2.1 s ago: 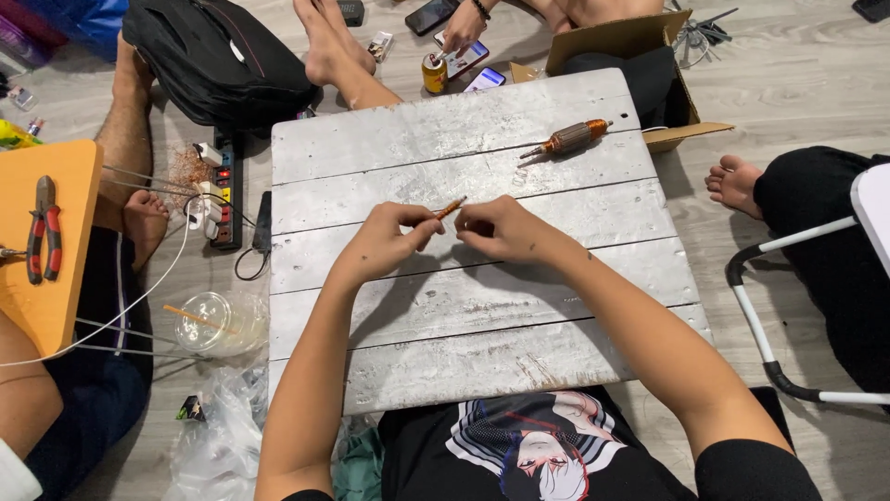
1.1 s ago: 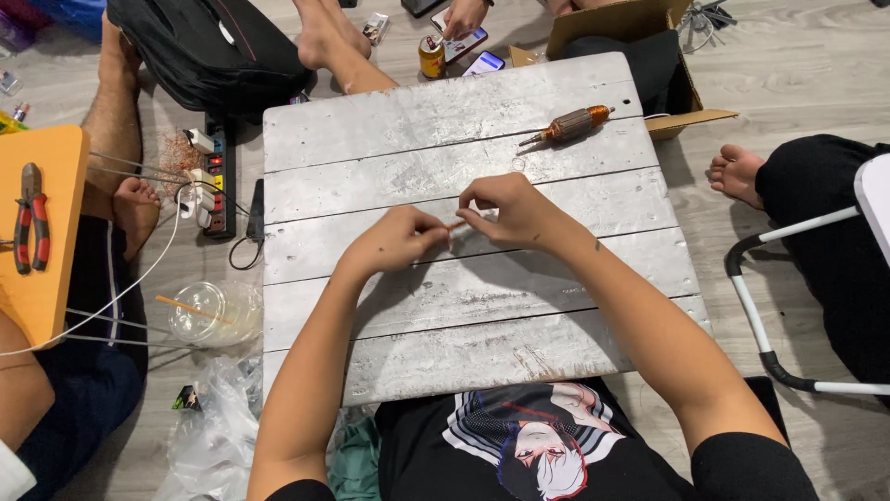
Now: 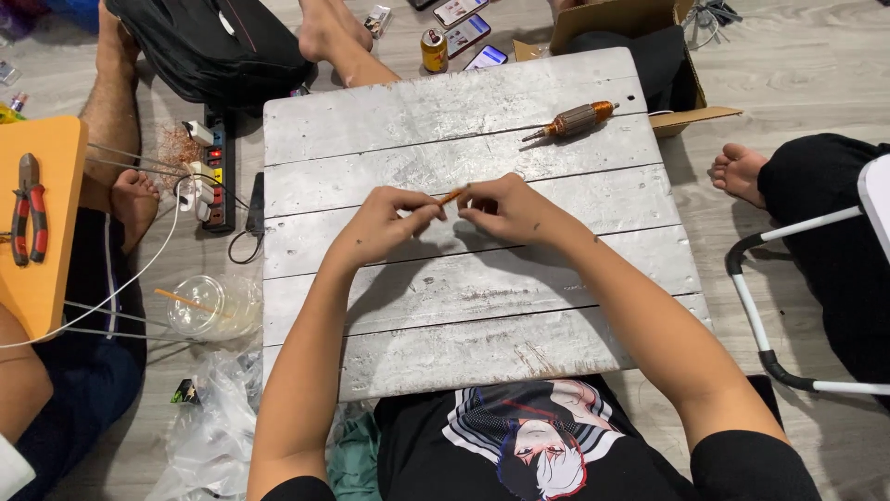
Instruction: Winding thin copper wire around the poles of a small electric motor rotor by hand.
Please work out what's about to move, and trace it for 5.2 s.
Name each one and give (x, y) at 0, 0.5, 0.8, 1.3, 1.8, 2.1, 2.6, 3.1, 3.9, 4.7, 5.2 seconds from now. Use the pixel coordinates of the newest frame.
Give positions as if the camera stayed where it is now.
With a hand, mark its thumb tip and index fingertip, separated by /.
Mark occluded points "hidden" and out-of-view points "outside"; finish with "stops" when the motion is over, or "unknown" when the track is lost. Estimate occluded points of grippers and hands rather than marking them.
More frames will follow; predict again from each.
thin metal shaft wound with copper wire: (449, 198) (450, 192) (461, 212) (447, 186) (469, 237) (447, 185) (470, 235) (446, 188) (450, 190) (466, 233) (455, 206)
left hand: (432, 212)/(446, 217) (432, 206)/(445, 214) (442, 226)/(456, 235) (433, 200)/(443, 208) (450, 243)/(462, 250) (432, 199)/(440, 205) (449, 245)/(461, 250) (429, 199)/(442, 205) (437, 201)/(445, 212) (451, 238)/(457, 252) (441, 214)/(445, 233)

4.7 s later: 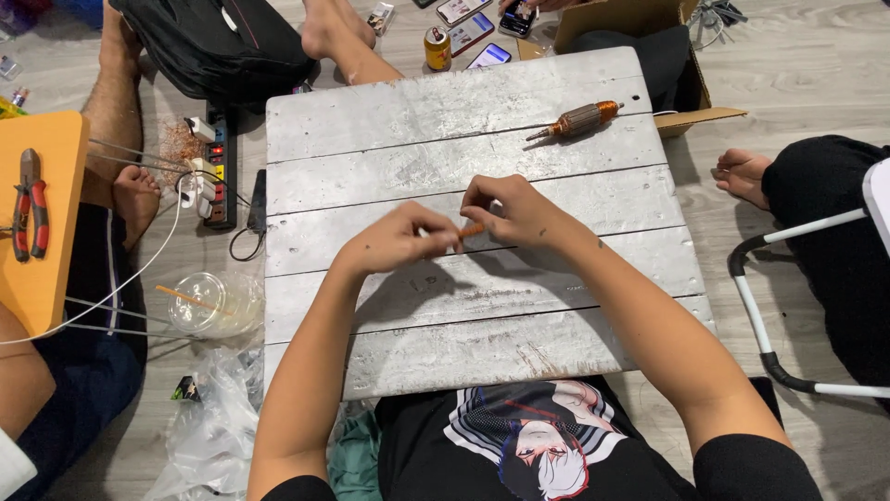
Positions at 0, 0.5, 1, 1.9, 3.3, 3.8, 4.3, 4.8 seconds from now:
thin metal shaft wound with copper wire: (469, 231) (458, 204) (448, 194) (457, 224) (450, 193) (449, 202) (452, 217) (457, 229)
left hand: (453, 236)/(459, 251) (444, 212)/(448, 231) (437, 205)/(437, 223) (445, 233)/(451, 245) (432, 206)/(441, 223) (433, 215)/(441, 223) (434, 227)/(440, 235) (440, 237)/(448, 247)

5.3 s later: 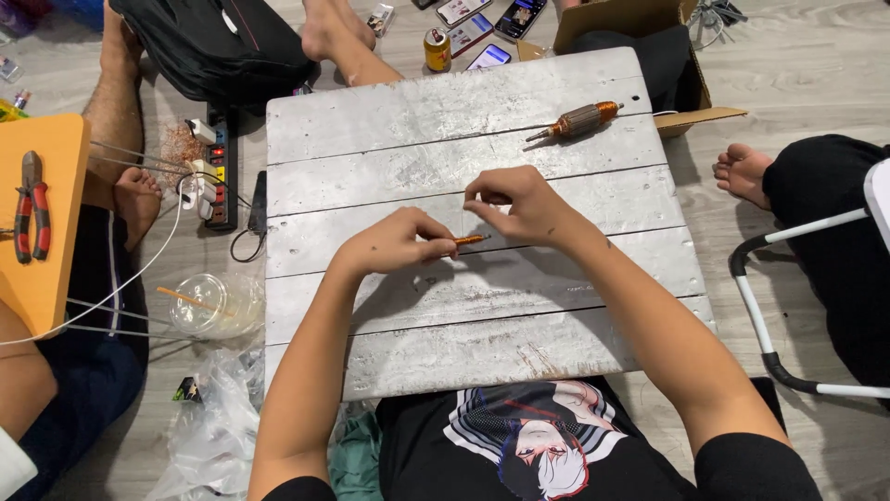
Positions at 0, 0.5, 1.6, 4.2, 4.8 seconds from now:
thin metal shaft wound with copper wire: (466, 241) (467, 228) (456, 191) (480, 190) (470, 180)
left hand: (444, 248)/(452, 260) (446, 234)/(454, 250) (445, 202)/(448, 225) unknown
right hand: (470, 203)/(468, 204) (470, 207)/(468, 208) (462, 197)/(450, 182) (489, 189)/(487, 184) (465, 199)/(474, 198)

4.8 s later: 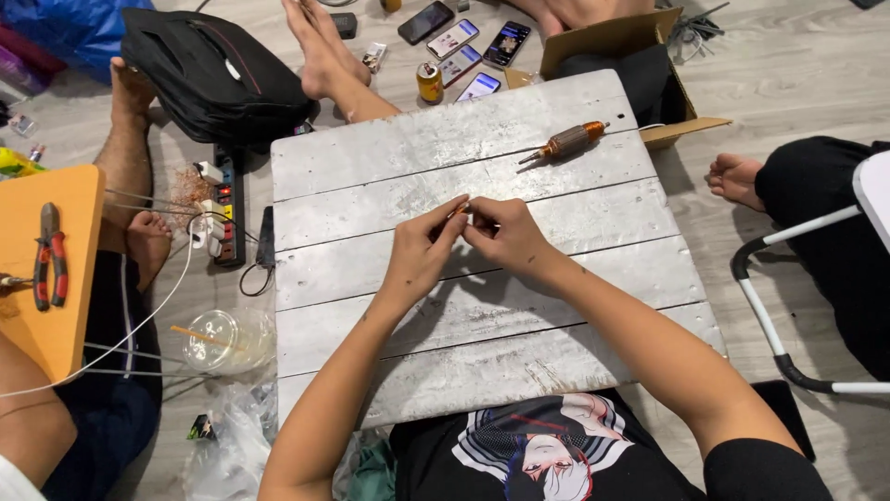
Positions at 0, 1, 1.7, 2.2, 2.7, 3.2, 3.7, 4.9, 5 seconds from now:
thin metal shaft wound with copper wire: (458, 210) (241, 154) (187, 162) (344, 181) (438, 222) (438, 242) (452, 258) (443, 250) (450, 256)
left hand: (464, 215)/(467, 199) (242, 150)/(266, 164) (193, 161)/(212, 170) (352, 178)/(354, 182) (442, 229)/(427, 222) (433, 254)/(435, 243) (442, 269)/(441, 260) (431, 260)/(434, 254) (437, 265)/(440, 261)
right hand: (455, 228)/(463, 227) (441, 183)/(438, 189) (449, 176)/(444, 180) (453, 192)/(430, 142) (447, 236)/(448, 238) (453, 236)/(452, 232) stops

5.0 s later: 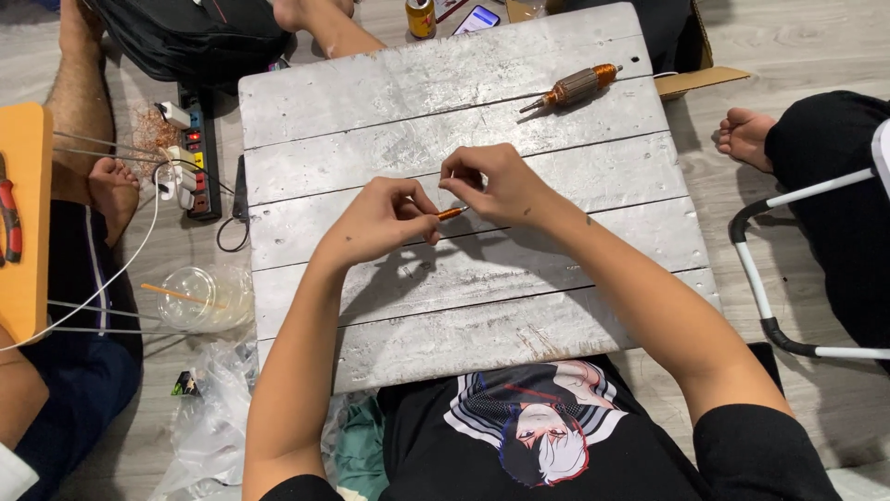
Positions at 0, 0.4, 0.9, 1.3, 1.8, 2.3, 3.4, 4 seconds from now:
thin metal shaft wound with copper wire: (448, 214) (428, 185) (433, 190) (446, 220) (440, 213) (403, 177) (435, 210) (433, 189)
left hand: (433, 224)/(436, 220) (421, 201)/(422, 195) (424, 202)/(425, 201) (429, 227)/(433, 229) (425, 218)/(430, 222) (399, 192)/(402, 191) (419, 220)/(425, 217) (424, 203)/(425, 202)
right hand: (446, 187)/(446, 185) (446, 209)/(443, 206) (448, 211)/(443, 212) (450, 181)/(446, 178) (449, 194)/(443, 191) (449, 200)/(444, 200) (448, 205)/(444, 203) (449, 207)/(444, 205)

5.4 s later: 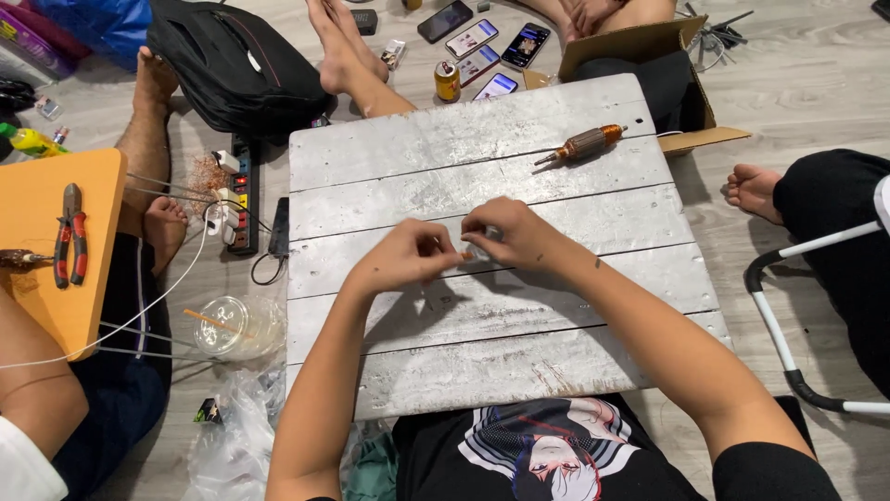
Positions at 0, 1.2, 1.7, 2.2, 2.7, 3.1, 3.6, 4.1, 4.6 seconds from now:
thin metal shaft wound with copper wire: (464, 256) (469, 264) (451, 251) (452, 254) (447, 238) (429, 218) (412, 216) (425, 208) (451, 247)
left hand: (456, 260)/(452, 263) (461, 267)/(455, 268) (440, 260)/(444, 257) (443, 258)/(443, 263) (441, 245)/(441, 253) (431, 224)/(428, 231) (410, 220)/(417, 225) (426, 214)/(426, 223) (447, 252)/(441, 261)
right hand: (469, 240)/(465, 237) (467, 231)/(465, 232) (463, 239)/(460, 237) (468, 238)/(464, 238) (468, 245)/(465, 245) (471, 248)/(468, 248) (477, 215)/(472, 214) (476, 233)/(471, 233) (470, 243)/(468, 245)

